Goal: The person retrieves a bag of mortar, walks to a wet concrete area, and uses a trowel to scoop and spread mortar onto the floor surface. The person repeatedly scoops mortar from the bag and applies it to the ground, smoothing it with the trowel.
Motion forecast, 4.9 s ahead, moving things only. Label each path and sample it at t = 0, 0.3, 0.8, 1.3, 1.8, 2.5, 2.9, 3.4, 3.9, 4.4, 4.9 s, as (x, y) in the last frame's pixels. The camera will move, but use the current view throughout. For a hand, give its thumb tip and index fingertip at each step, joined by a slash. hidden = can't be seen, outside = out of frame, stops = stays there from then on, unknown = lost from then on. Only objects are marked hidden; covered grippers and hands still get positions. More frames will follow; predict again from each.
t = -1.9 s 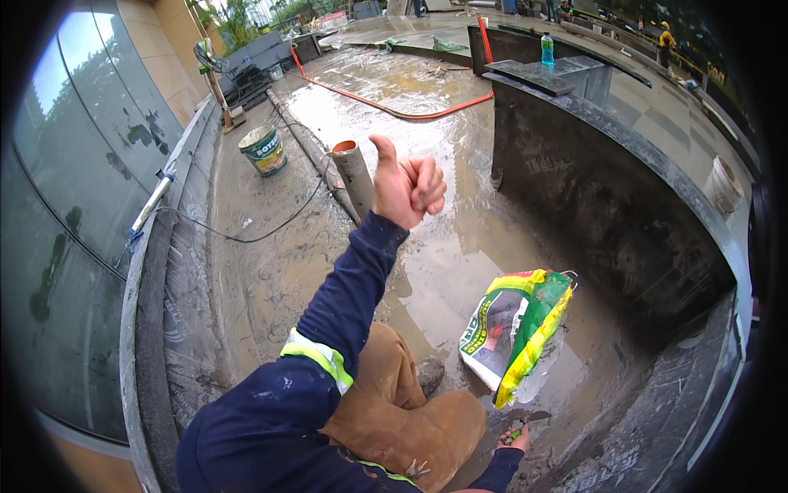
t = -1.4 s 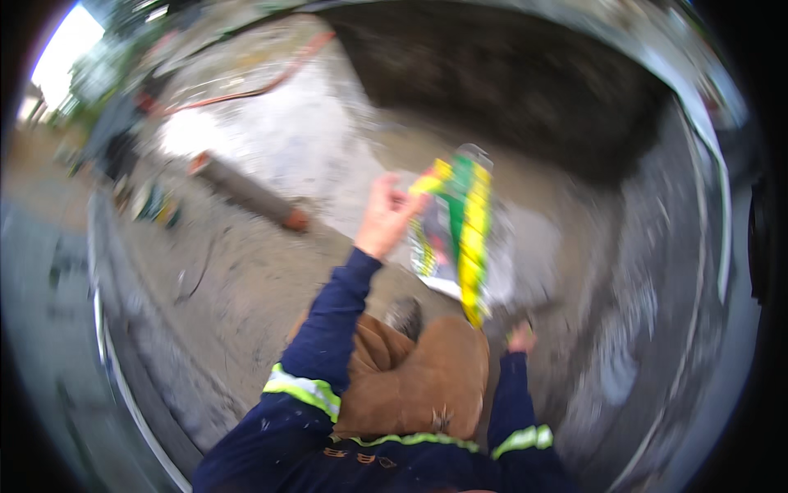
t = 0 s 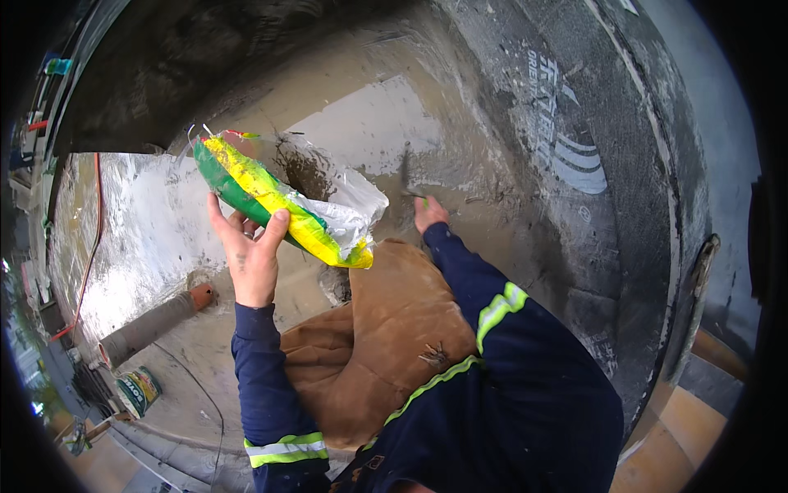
green, yellow and white woven sack: (293, 200) (294, 193) (296, 192) (294, 188) (302, 179) (284, 189) (279, 192) (277, 193) (287, 187) (290, 180) (278, 188)
trowel with green handle: (409, 179) (459, 180) (489, 201) (510, 185) (467, 146) (456, 194) (490, 248) (509, 210) (531, 195) (371, 128) (379, 154)
left hand: (279, 214)/(214, 195) (285, 208)/(218, 188) (290, 206)/(222, 181) (283, 205)/(235, 175) (290, 198)/(254, 159) (263, 204)/(237, 169) (255, 205)/(241, 173) (253, 211)/(239, 178) (264, 202)/(249, 169) (272, 194)/(245, 159) (252, 200)/(228, 168)
right hand: (421, 198)/(429, 203) (454, 200)/(459, 206) (487, 221)/(498, 214) (510, 211)/(521, 200) (490, 193)/(492, 161) (467, 230)/(471, 208) (494, 265)/(501, 254) (507, 230)/(517, 225) (531, 229)/(543, 216) (425, 170)/(417, 137) (422, 195)/(415, 170)

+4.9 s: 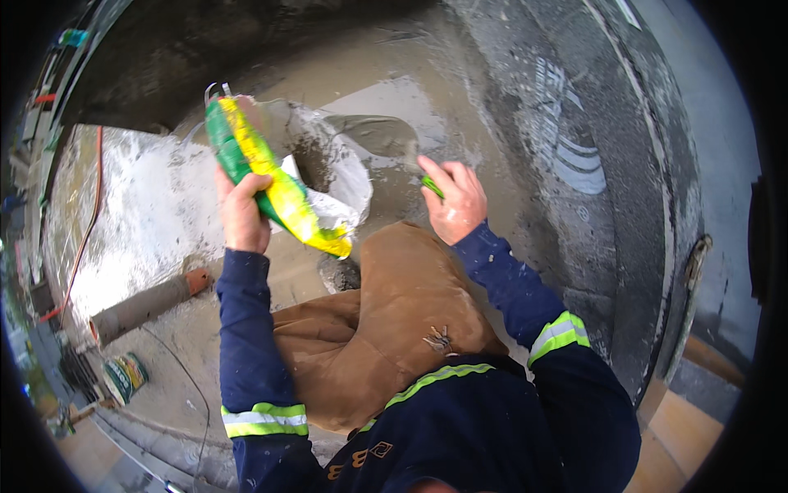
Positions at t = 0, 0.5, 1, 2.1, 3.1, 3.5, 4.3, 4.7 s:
trowel with green handle: (392, 145) (469, 207) (510, 281) (491, 205) (520, 182) (383, 124) (458, 199) (495, 163)
left hand: (264, 178)/(242, 146) (257, 183)/(246, 153) (261, 184)/(249, 156) (257, 189)/(246, 158) (271, 179)/(257, 148) (283, 173)/(261, 138) (267, 188)/(248, 153) (261, 198)/(243, 164)
right hand: (431, 188)/(425, 163) (477, 216)/(486, 211) (506, 306)/(517, 298) (492, 222)/(502, 217) (520, 210)/(533, 199) (423, 178)/(416, 144) (464, 215)/(474, 207) (492, 185)/(505, 178)

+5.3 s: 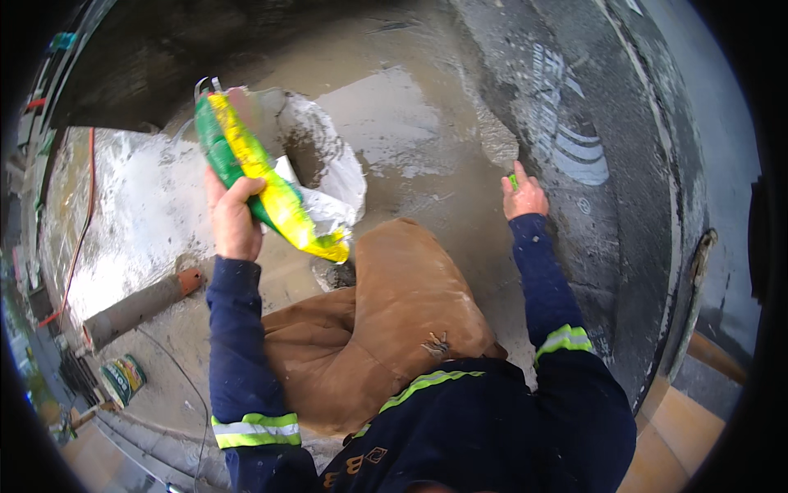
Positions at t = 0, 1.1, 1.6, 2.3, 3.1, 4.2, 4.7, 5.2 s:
green, yellow and white woven sack: (281, 169) (277, 172) (282, 175) (286, 164) (278, 180) (251, 174) (187, 222) (15, 299)
trowel with green handle: (500, 145) (468, 235) (500, 165) (357, 123) (472, 153) (392, 159) (239, 219) outside
left hand: (258, 181)/(236, 147) (246, 188)/(229, 155) (245, 191)/(234, 160) (260, 176)/(241, 143) (244, 205)/(225, 169) (222, 172)/(230, 167) (160, 251)/(181, 242) unknown
right hand: (507, 181)/(517, 163) (476, 255)/(484, 241) (497, 188)/(509, 181) (409, 175)/(391, 145) (476, 163)/(485, 159) (404, 191)/(398, 152) (278, 244)/(221, 201) outside

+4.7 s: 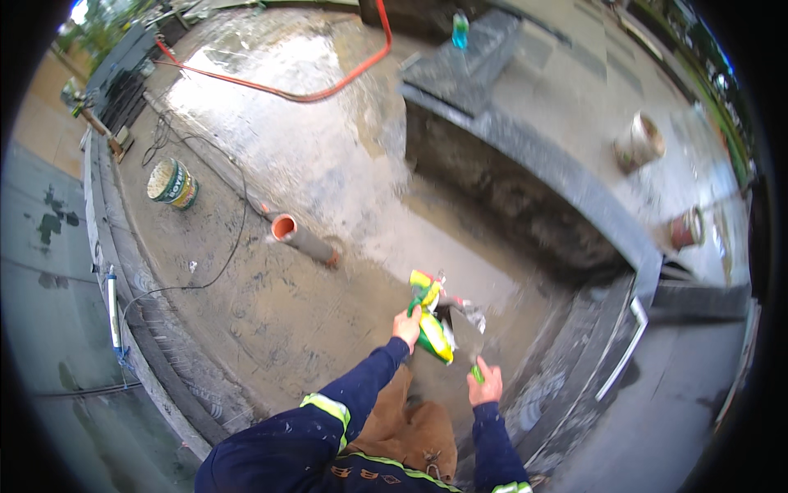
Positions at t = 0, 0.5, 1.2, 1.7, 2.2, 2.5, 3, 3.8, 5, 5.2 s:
green, yellow and white woven sack: (441, 317) (381, 247) (252, 98) (216, 105) (194, 103) (191, 81) (204, 60) (199, 28) (279, 12) (286, 11)
trowel with green handle: (475, 361) (556, 302) (497, 49) (393, 47) (385, 44) (366, 13) (355, 18) (340, 24) (331, 33) (333, 48)
left hand: (417, 305)/(421, 309) (339, 199)/(355, 203) (193, 115)/(209, 113) (174, 119)/(186, 122) (147, 113)/(156, 118) (141, 87)/(148, 93) (174, 63)/(181, 68) (174, 17)/(177, 24) (273, 4)/(273, 9) (283, 5)/(281, 7)
right hand: (475, 375)/(480, 356) (551, 322)/(546, 327) (503, 55)/(501, 61) (393, 40)/(395, 47) (385, 41)/(386, 47) (362, 18)/(363, 21) (357, 36)/(355, 38) (335, 25)/(335, 29) (317, 34)/(324, 35) (321, 49)/(328, 52)

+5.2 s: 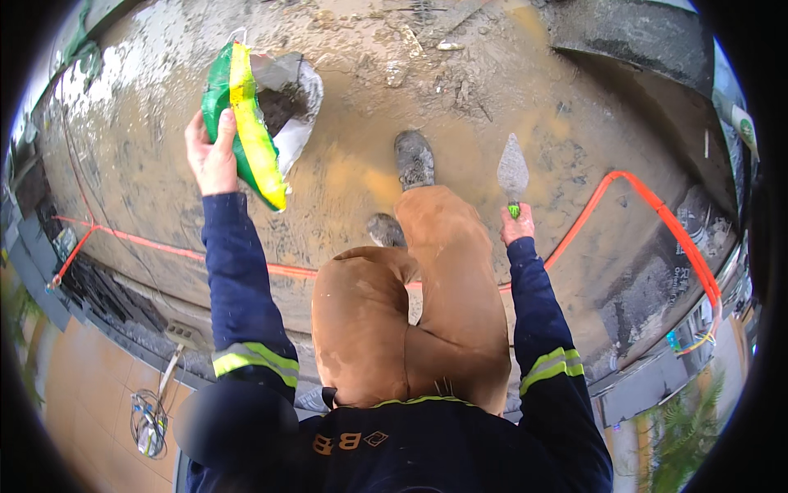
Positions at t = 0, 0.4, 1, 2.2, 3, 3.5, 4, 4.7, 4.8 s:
green, yellow and white woven sack: (264, 117) (266, 105) (262, 97) (298, 83) (305, 65) (301, 77) (304, 78) (303, 82) (300, 84)
trowel with green handle: (512, 175) (504, 160) (467, 97) (543, 109) (456, 75) (418, 49) (421, 65) (426, 79) (426, 80)
left hand: (225, 113)/(207, 108) (218, 116)/(203, 102) (210, 105)/(202, 82) (266, 76)/(255, 45) (270, 66)/(258, 35) (269, 75)/(255, 42) (266, 76)/(251, 43) (263, 81)/(249, 49) (262, 82)/(246, 50)
right hand: (502, 209)/(515, 207) (491, 181)/(503, 183) (462, 118)/(474, 113) (528, 128)/(543, 126) (450, 96)/(460, 87) (425, 93)/(434, 73) (431, 114)/(440, 90) (427, 101)/(434, 91) (428, 100)/(436, 88)

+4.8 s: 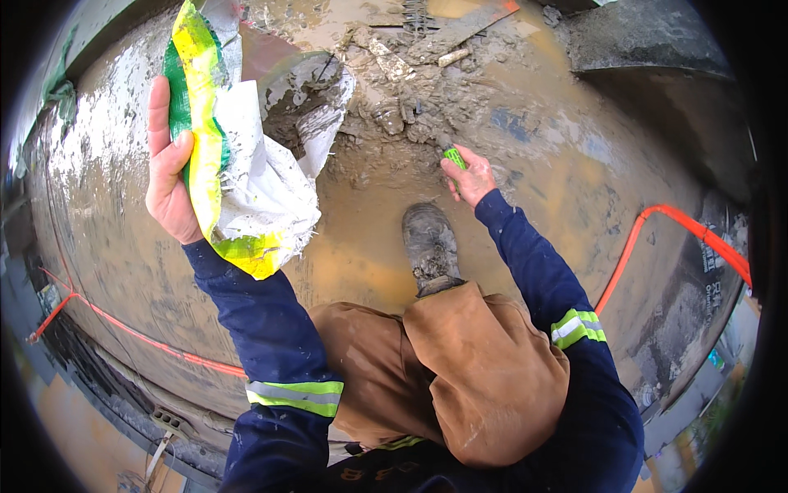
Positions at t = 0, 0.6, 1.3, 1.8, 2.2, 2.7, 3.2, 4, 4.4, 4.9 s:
green, yellow and white woven sack: (251, 138) (261, 132) (268, 126) stops
trowel with green handle: (437, 136) (359, 86) (545, 120) (459, 110) (476, 98) (426, 41) (466, 40) (556, 124) (487, 115) (454, 113)
flat muddy strip with orange tip: (474, 25) (474, 25) (474, 25) (474, 25) (474, 25) (474, 25) (477, 36) (495, 114) (461, 109) (468, 109)
short white pipe scrap: (453, 57) (453, 57) (453, 57) (453, 57) (456, 65) (459, 73) (461, 79) (487, 184) stops
left hand: (182, 134)/(167, 81) (201, 126)/(187, 69) (207, 129)/(193, 72) (202, 125)/(189, 72) (216, 127)/(204, 68) (200, 136)/(186, 82) (210, 128)/(196, 70) stops
right hand: (444, 162)/(451, 145) (400, 169)/(392, 118) (539, 147)/(546, 142) (463, 132)/(465, 119) (479, 148)/(490, 117) (467, 108)/(455, 61) (509, 60)/(500, 42) (563, 160)/(568, 147) (507, 130)/(499, 112) (468, 114)/(502, 122)

